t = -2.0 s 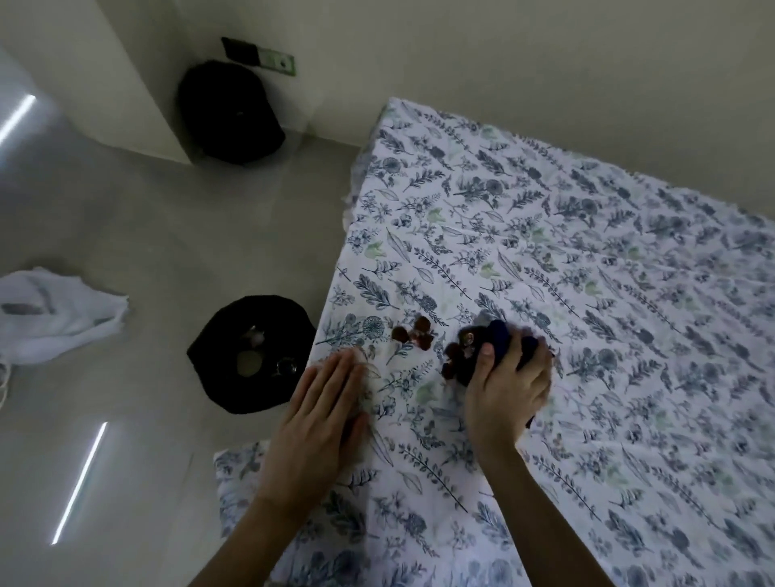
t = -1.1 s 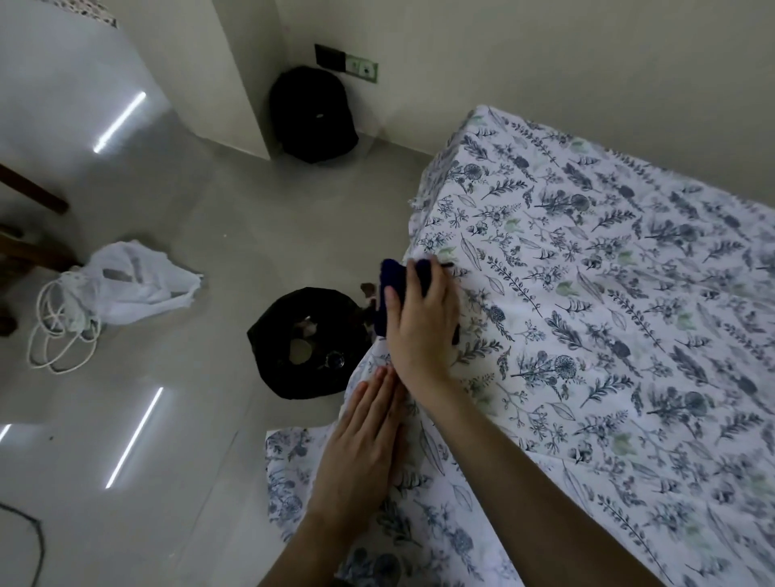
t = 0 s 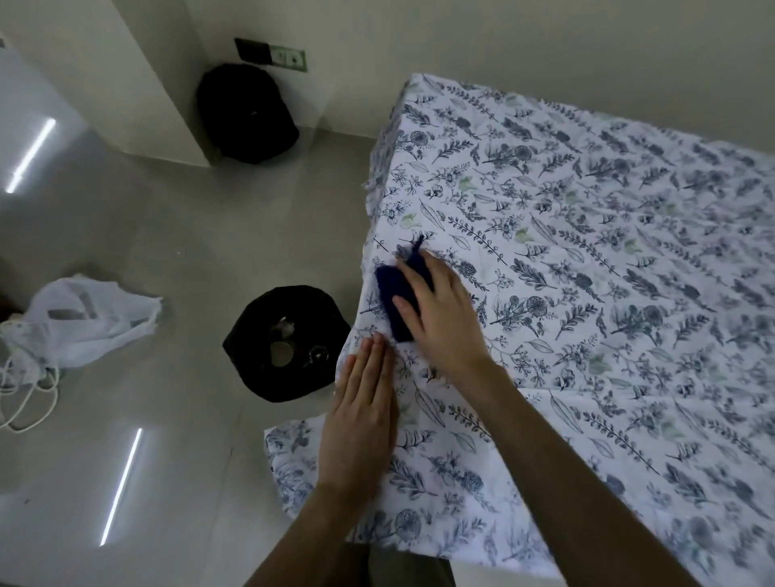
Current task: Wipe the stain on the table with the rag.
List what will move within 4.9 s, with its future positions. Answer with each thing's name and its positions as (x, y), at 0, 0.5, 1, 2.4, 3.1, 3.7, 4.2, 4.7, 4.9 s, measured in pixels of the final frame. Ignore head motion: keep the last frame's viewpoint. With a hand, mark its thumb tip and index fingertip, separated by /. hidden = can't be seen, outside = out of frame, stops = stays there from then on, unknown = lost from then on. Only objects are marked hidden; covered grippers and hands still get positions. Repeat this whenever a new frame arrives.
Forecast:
dark blue rag: (406, 294) (589, 419) (628, 434) outside outside outside outside outside outside
left hand: (391, 394)/(382, 347) (394, 395)/(387, 350) (519, 431)/(517, 388) outside outside outside outside stops
right hand: (411, 298)/(417, 267) (558, 419)/(592, 398) (616, 453)/(632, 415) outside outside outside outside outside outside

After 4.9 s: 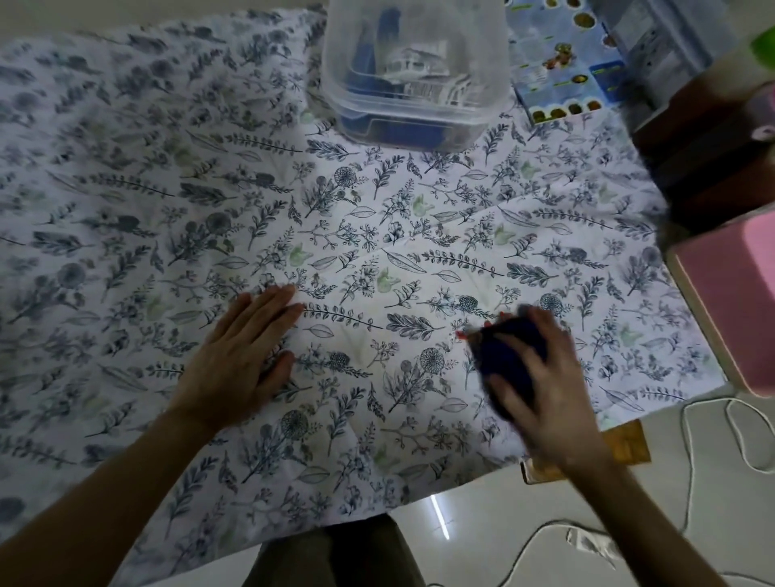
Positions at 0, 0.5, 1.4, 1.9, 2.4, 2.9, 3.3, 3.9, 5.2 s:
dark blue rag: (511, 361) (441, 280) (394, 305) (522, 302) (470, 373) (439, 218) (374, 336) (375, 256) (413, 362)
left hand: (291, 350)/(295, 301) (290, 351)/(294, 301) (292, 350)/(296, 303) (291, 352)/(295, 302) (291, 349)/(294, 301) (291, 349)/(294, 299) (289, 349)/(290, 297) (288, 348)/(284, 295) (283, 337)/(258, 286)
right hand: (489, 374)/(497, 331) (415, 300)/(433, 263) (369, 320)/(386, 278) (486, 308)/(507, 280) (451, 395)/(455, 344) (408, 225)/(435, 207) (370, 364)/(365, 316) (351, 273)/(373, 240) (406, 378)/(413, 334)

